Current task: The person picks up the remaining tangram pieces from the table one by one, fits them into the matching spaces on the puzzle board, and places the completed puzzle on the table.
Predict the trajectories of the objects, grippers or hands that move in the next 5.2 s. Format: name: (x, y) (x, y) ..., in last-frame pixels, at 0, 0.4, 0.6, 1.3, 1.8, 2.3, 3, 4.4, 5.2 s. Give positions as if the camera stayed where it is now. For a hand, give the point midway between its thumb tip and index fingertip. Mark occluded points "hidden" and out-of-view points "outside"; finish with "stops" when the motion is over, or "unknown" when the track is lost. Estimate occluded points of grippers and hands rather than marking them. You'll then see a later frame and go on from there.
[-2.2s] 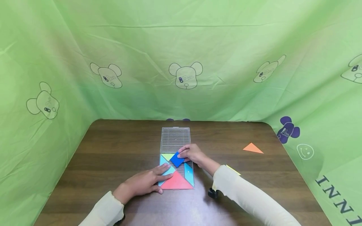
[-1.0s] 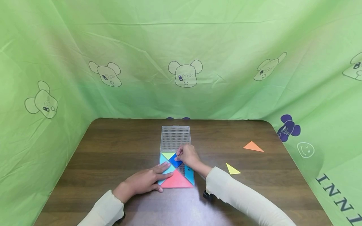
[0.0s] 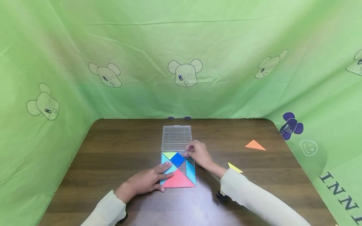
small yellow triangle tangram piece: (234, 168) (234, 168) (232, 167) (233, 167) (231, 164) (219, 152) (210, 142) (194, 146) (187, 152)
right hand: (189, 153) (226, 160) (233, 167) (236, 171) (235, 164) (224, 150) (215, 140) (199, 144) (192, 151)

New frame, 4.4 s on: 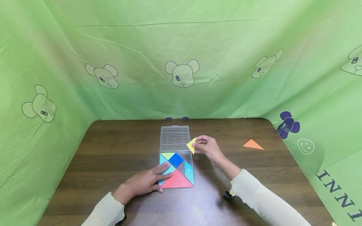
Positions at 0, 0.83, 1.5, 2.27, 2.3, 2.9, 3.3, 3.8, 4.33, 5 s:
small yellow triangle tangram piece: (192, 146) (185, 153) (182, 161) (181, 167) stops
right hand: (197, 144) (190, 151) (186, 159) (184, 165) (184, 165) (185, 165) (185, 166) (185, 164) (231, 139) (254, 142)

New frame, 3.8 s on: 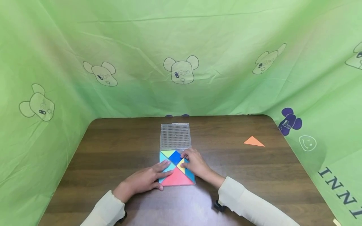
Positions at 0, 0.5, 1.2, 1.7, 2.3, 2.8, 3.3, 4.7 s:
orange triangle tangram piece: (253, 141) (253, 141) (250, 140) (251, 142) (241, 134) (232, 130) (223, 131) (207, 131)
right hand: (185, 162) (232, 137) (255, 140) (257, 141) (248, 133) (239, 129) (230, 131) (214, 130)

